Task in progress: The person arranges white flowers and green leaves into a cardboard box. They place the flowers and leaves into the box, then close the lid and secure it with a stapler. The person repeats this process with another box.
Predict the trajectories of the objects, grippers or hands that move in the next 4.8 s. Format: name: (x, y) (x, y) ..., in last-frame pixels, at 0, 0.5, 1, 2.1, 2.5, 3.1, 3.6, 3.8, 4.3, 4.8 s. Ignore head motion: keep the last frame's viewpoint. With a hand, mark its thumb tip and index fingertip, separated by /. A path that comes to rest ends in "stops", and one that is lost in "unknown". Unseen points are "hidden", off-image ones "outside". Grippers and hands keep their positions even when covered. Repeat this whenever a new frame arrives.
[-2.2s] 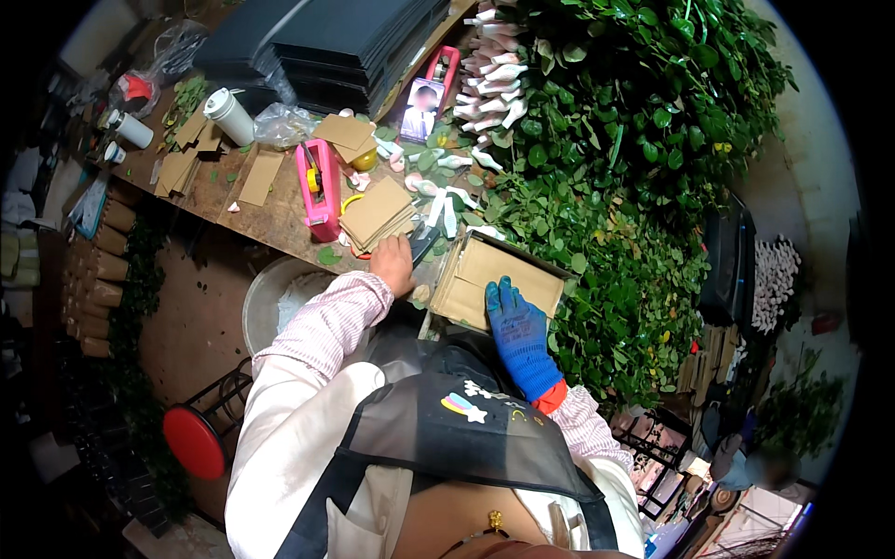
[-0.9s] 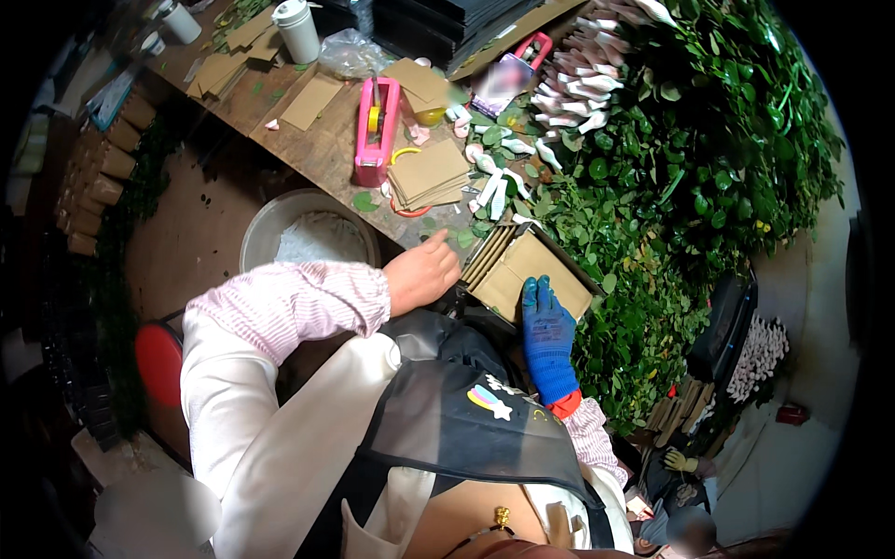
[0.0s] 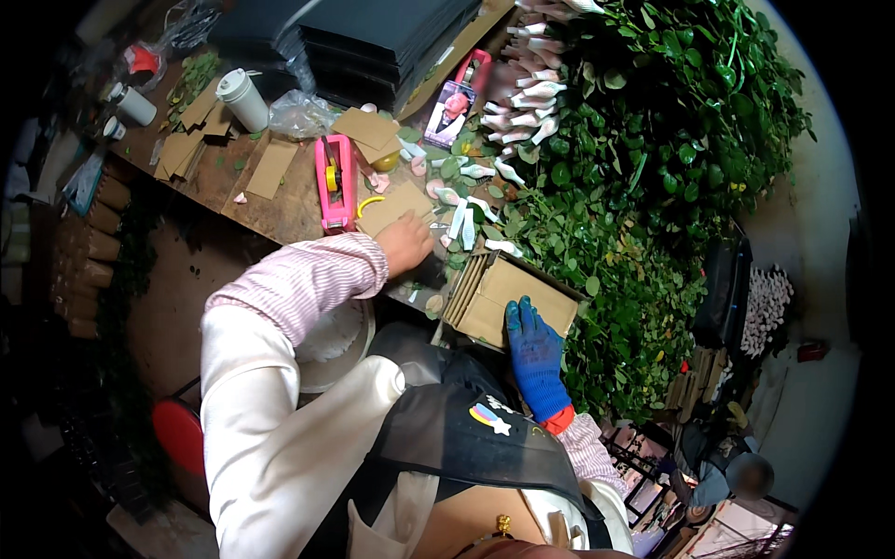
black metal stapler: (431, 268) (456, 257) (533, 335) (547, 359) (581, 342) (457, 260) (448, 269) stops
left hand: (423, 249)/(424, 245) (442, 240)/(449, 232) (498, 362)/(523, 299) (510, 346)/(540, 308) (530, 357)/(541, 304) (444, 279)/(449, 252) (326, 200)/(327, 212) (319, 208)/(324, 221) (413, 261)/(405, 269) (476, 318)/(448, 312)
right hand: (522, 333)/(516, 304) (517, 337)/(515, 306) (505, 365)/(543, 312) (530, 384)/(551, 361) (557, 370)/(573, 340) (559, 337)/(575, 309) (514, 340)/(518, 313) (517, 345)/(522, 317) (533, 343)/(537, 319) (530, 342)/(532, 321)

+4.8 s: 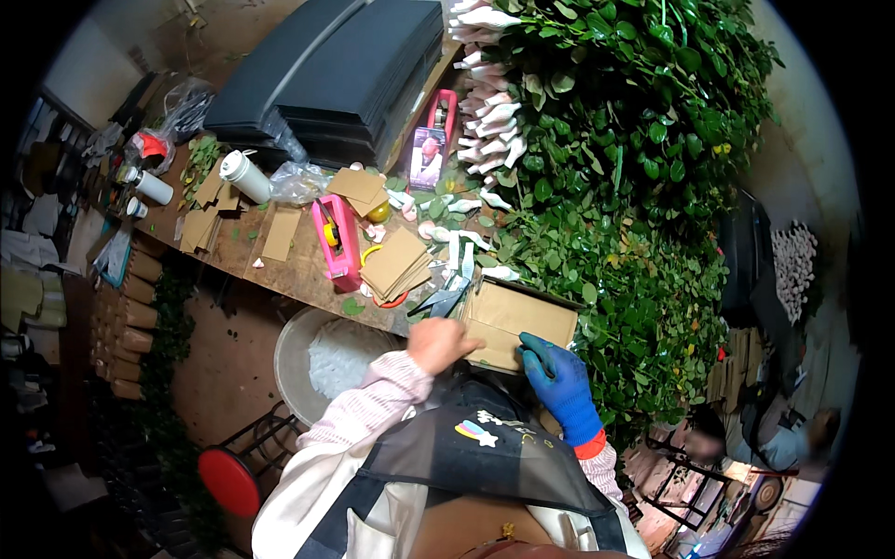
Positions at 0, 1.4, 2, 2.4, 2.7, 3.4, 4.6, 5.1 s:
cardboard-wrapped rose bundle: (516, 326) (516, 326) (516, 326) (516, 326) (516, 326) (517, 327) (582, 550) outside
left hand: (480, 344)/(453, 342) (375, 294)/(375, 299) (580, 309)/(594, 291) (582, 317)/(599, 299) (505, 320)/(512, 306) (438, 310)/(438, 302) (538, 550)/(606, 555) outside
right hand: (527, 358)/(527, 338) (389, 355)/(386, 355) (565, 395)/(552, 392) (516, 370)/(511, 366) (530, 394)/(534, 395) (473, 343)/(482, 318) outside/(602, 539) outside

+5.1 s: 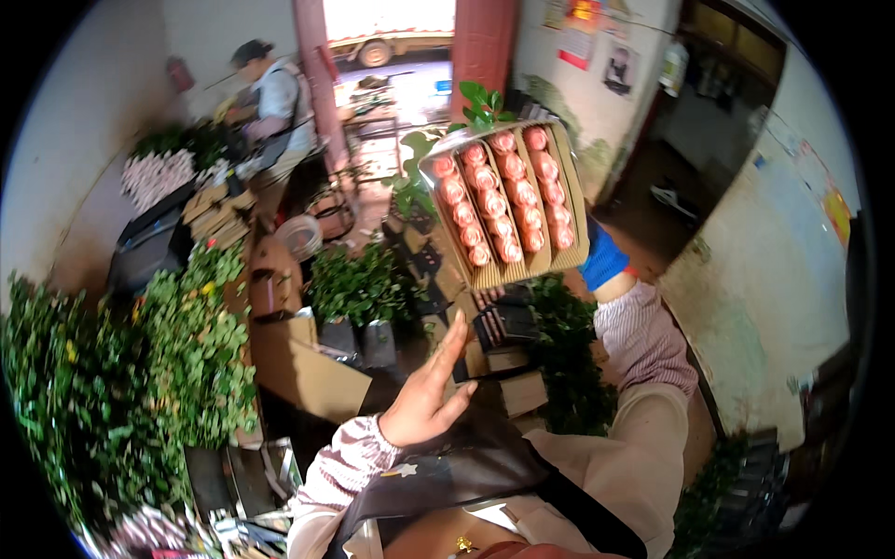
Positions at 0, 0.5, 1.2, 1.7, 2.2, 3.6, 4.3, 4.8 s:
cardboard-wrapped rose bundle: (503, 200) (637, 231) (542, 233) (442, 210) (396, 212) (386, 310) (386, 341) (377, 331)
large corrugated cardboard sheet: (315, 377) (315, 377) (315, 377) (315, 377) (315, 377) (315, 377) (315, 377) (259, 343)
left hand: (465, 388)/(462, 323) (469, 391)/(485, 368) (508, 236)/(498, 208) (386, 221)/(372, 207) (291, 278)/(271, 266) (324, 389)/(315, 383) (352, 411)/(346, 413) (342, 414)/(339, 422)
right hand: (563, 192)/(530, 178) (649, 255)/(639, 239) (596, 226)/(567, 213) (494, 182)/(475, 180) (427, 176)/(411, 183) (390, 286)/(398, 284) (390, 334)/(392, 323) (324, 373)/(332, 366)

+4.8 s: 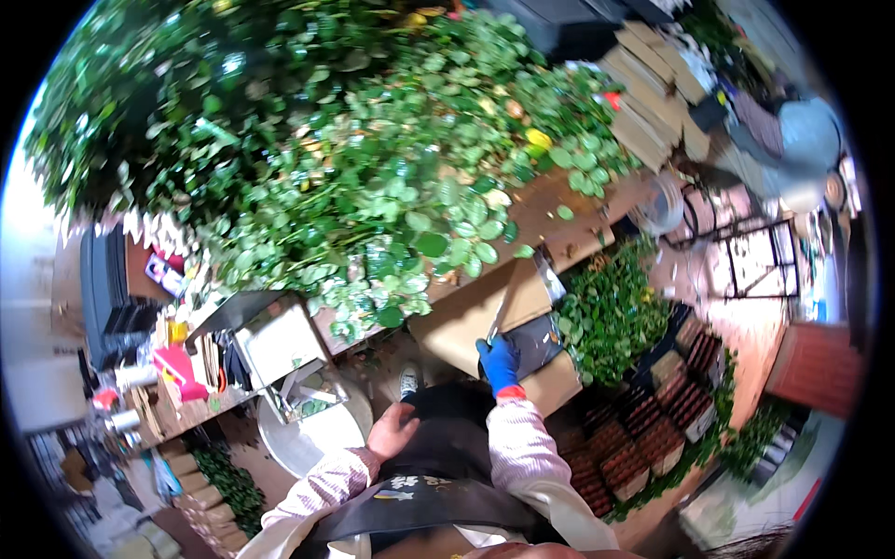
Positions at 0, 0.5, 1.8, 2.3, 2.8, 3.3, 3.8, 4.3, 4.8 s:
large corrugated cardboard sheet: (466, 324) (450, 478) (360, 558) outside (173, 439) (203, 383) (203, 392) (213, 373) (239, 330)
left hand: (417, 419)/(410, 407) (474, 342)/(492, 344) (419, 432)/(422, 421) (372, 414)/(376, 402) (245, 412)/(279, 413) (262, 381)/(267, 387) (300, 365)/(274, 324) (302, 365)/(278, 323) (295, 345)/(280, 321)
right hand: (477, 343)/(490, 345) (539, 488)/(546, 485) outside unknown

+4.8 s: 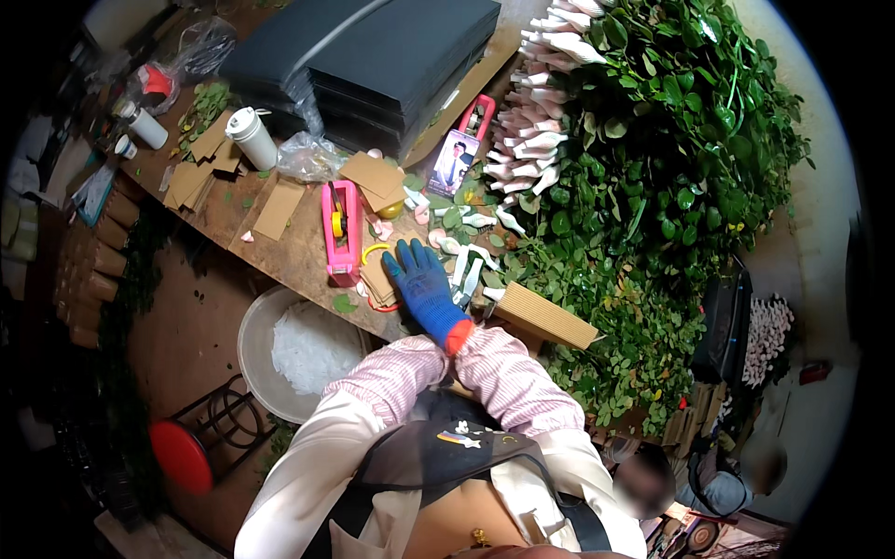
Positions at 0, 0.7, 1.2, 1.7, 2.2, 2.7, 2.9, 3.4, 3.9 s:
large corrugated cardboard sheet: (520, 330) (511, 349) (504, 352) (497, 348) (494, 350) (493, 349) (489, 347) (496, 350) (504, 347)
small cardboard square: (383, 275) (484, 350) (484, 348) (487, 352) (491, 346) stops
leafy rose with white bud sleeve: hidden hidden hidden hidden (577, 308) (500, 376) (499, 377) (506, 382) (508, 378)
leafy rose with white bud sleeve: hidden hidden hidden hidden hidden hidden hidden (549, 257) (574, 250)
left hand: (487, 351)/(506, 332) (480, 352)/(499, 335) (473, 350)/(481, 339) (459, 368)/(477, 355) (462, 371)/(475, 348) (461, 373)/(473, 357) stops
right hand: (402, 277)/(389, 253) (492, 353)/(486, 346) (480, 339)/(483, 357) (580, 353)/(584, 349) (624, 364)/(628, 356) (548, 396)/(546, 389) (583, 303)/(585, 296) (583, 271)/(589, 259) (601, 273)/(606, 264)

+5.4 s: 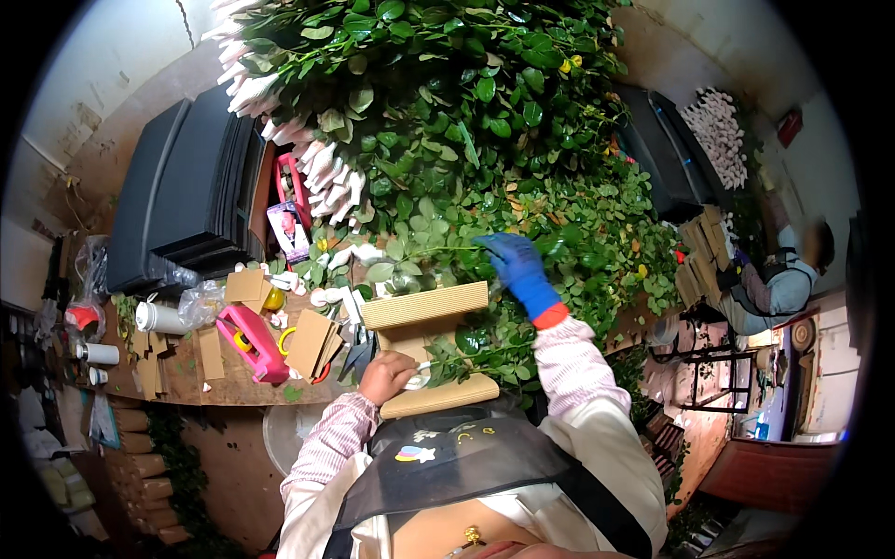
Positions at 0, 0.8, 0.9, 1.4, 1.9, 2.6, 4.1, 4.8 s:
leafy rose with white bud sleeve: (427, 250) (466, 346) (468, 347) hidden hidden hidden hidden hidden
bunch of leafy white-sleeved roses: hidden hidden (367, 51) (376, 52) (376, 97) (417, 241) hidden hidden
bunch of leafy white-sleeved roses: hidden hidden hidden hidden hidden hidden (402, 185) (448, 236)
left hand: (413, 372)/(413, 366) (416, 371)/(416, 346) stops
right hand: (489, 257)/(477, 239) (520, 337)/(518, 332) (521, 345)/(518, 327) (473, 41)/(468, 16) (473, 79)/(462, 70) (491, 271)/(481, 260) (465, 178)/(434, 130) (523, 264)/(523, 235)

